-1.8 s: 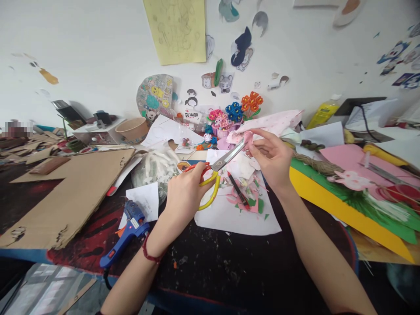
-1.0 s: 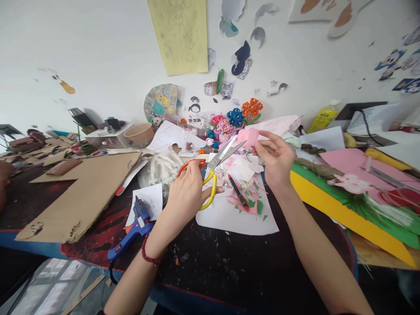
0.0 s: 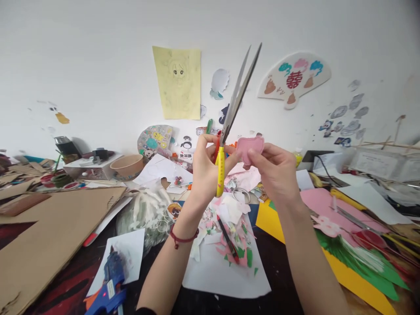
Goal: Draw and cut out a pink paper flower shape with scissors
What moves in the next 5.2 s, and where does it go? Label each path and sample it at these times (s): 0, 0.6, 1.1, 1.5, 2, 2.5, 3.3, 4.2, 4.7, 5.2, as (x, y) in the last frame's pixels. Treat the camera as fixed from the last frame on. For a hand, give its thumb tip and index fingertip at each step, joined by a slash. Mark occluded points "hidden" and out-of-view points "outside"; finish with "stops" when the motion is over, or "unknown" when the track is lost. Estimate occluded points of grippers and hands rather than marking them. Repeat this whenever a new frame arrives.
scissors with red and yellow handles: (224, 137) (220, 138) (225, 159) (224, 156) (225, 157) (226, 157) (226, 158) (224, 159) (226, 158) (228, 157)
pink paper flower cutout: (250, 150) (245, 146) (269, 133) (269, 133) (269, 131) (272, 130) (270, 132) (267, 133) (263, 136) (270, 132)
left hand: (245, 152)/(223, 146) (227, 146)/(214, 145) (227, 169)/(218, 157) (227, 168)/(215, 156) (229, 168)/(214, 156) (230, 167)/(214, 155) (230, 171)/(213, 160) (227, 171)/(209, 163) (230, 169)/(211, 162) (233, 170)/(214, 164)
right hand: (250, 152)/(248, 147) (245, 147)/(243, 150) (264, 141)/(265, 143) (265, 141)/(266, 144) (268, 141)/(267, 143) (270, 141)/(271, 141) (270, 143)/(269, 143) (269, 145)/(267, 141) (268, 141)/(272, 141) (268, 141)/(270, 143)

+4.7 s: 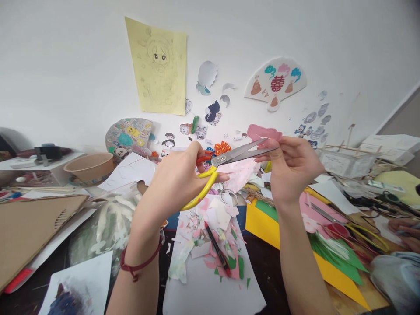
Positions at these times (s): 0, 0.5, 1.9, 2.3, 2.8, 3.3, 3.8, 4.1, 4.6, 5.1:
pink paper flower cutout: (264, 136) (271, 131) (269, 137) (264, 137) (273, 134) (273, 135) (269, 137) (271, 135) (269, 138) (269, 140)
right hand: (269, 141)/(273, 141) (269, 141)/(270, 143) (274, 147)/(272, 148) (271, 147)/(270, 149) (278, 144)/(277, 147) (276, 146)/(273, 146) (275, 146)/(273, 148) (276, 146)/(273, 148) (275, 148)/(273, 151) (275, 150)/(273, 154)

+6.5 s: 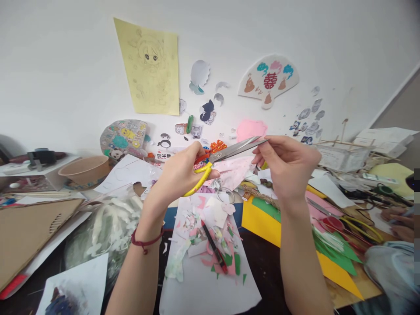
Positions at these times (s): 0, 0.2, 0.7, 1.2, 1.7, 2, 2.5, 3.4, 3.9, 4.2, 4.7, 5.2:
left hand: (214, 171)/(199, 162) (215, 169)/(201, 161) (214, 168)/(200, 160) (221, 171)/(203, 163) (224, 173)/(204, 163) (222, 172)/(203, 162) (219, 171)/(203, 162) stops
right hand: (260, 143)/(258, 142) (252, 144)/(252, 146) (255, 143)/(253, 144) (255, 142)/(255, 149) (257, 143)/(256, 151) (257, 143)/(256, 150) (256, 142)/(258, 145) (258, 141)/(259, 142) (259, 140)/(262, 142) (259, 141)/(261, 143) (263, 146)/(264, 147) (263, 146)/(264, 147)

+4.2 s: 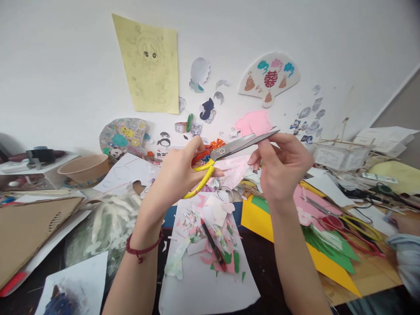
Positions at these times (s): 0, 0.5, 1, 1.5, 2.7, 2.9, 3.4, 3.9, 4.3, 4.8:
pink paper flower cutout: (254, 124) (251, 131) (252, 131) (251, 127) (251, 123) (250, 123) (244, 124) (238, 128) stops
right hand: (259, 140)/(261, 142) (263, 144)/(264, 145) (263, 144)/(264, 146) (263, 140)/(265, 140) (260, 139)/(264, 140) (256, 140)/(260, 141) (249, 142)/(251, 144) (247, 146)/(246, 145) (248, 147)/(247, 147) (248, 145)/(250, 148)

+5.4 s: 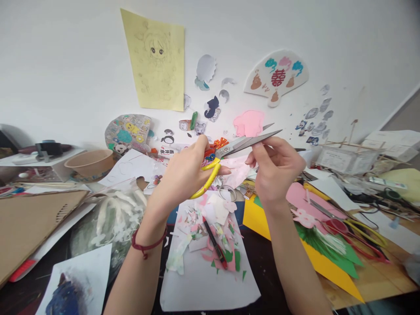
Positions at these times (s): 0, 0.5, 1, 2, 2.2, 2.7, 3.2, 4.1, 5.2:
scissors with red and yellow handles: (222, 153) (223, 153) (222, 153) (225, 153) (224, 153) (228, 153) (225, 154) (228, 154) (231, 154)
pink paper flower cutout: (249, 124) (252, 125) (254, 124) (261, 120) (258, 120) (263, 120) (258, 122) (270, 119) (279, 121)
right hand: (254, 142)/(255, 145) (255, 142)/(257, 146) (255, 141)/(255, 143) (258, 141)/(258, 142) (258, 141)/(259, 143) (262, 140)/(264, 143) (266, 138)/(266, 140) (272, 138)/(273, 139) (275, 143)/(276, 140)

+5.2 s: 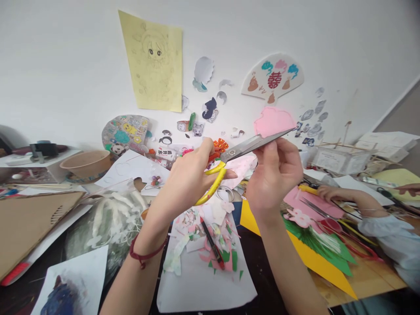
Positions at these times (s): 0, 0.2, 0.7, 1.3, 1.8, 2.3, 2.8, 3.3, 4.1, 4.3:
pink paper flower cutout: (274, 123) (274, 122) (276, 120) (261, 124) (264, 120) (260, 125) (265, 121) stops
left hand: (229, 168)/(208, 163) (230, 169)/(207, 163) (232, 168)/(209, 161) (226, 167)/(207, 157) (238, 166)/(213, 161) (233, 171)/(213, 163) (241, 169)/(215, 164) (239, 169)/(216, 160) (236, 170)/(217, 162) (234, 169)/(216, 162)
right hand: (270, 144)/(271, 142) (271, 144)/(271, 142) (265, 143)/(267, 139) (262, 144)/(262, 140) (264, 140)/(264, 139) (269, 138)/(272, 139) (267, 139)/(269, 141) stops

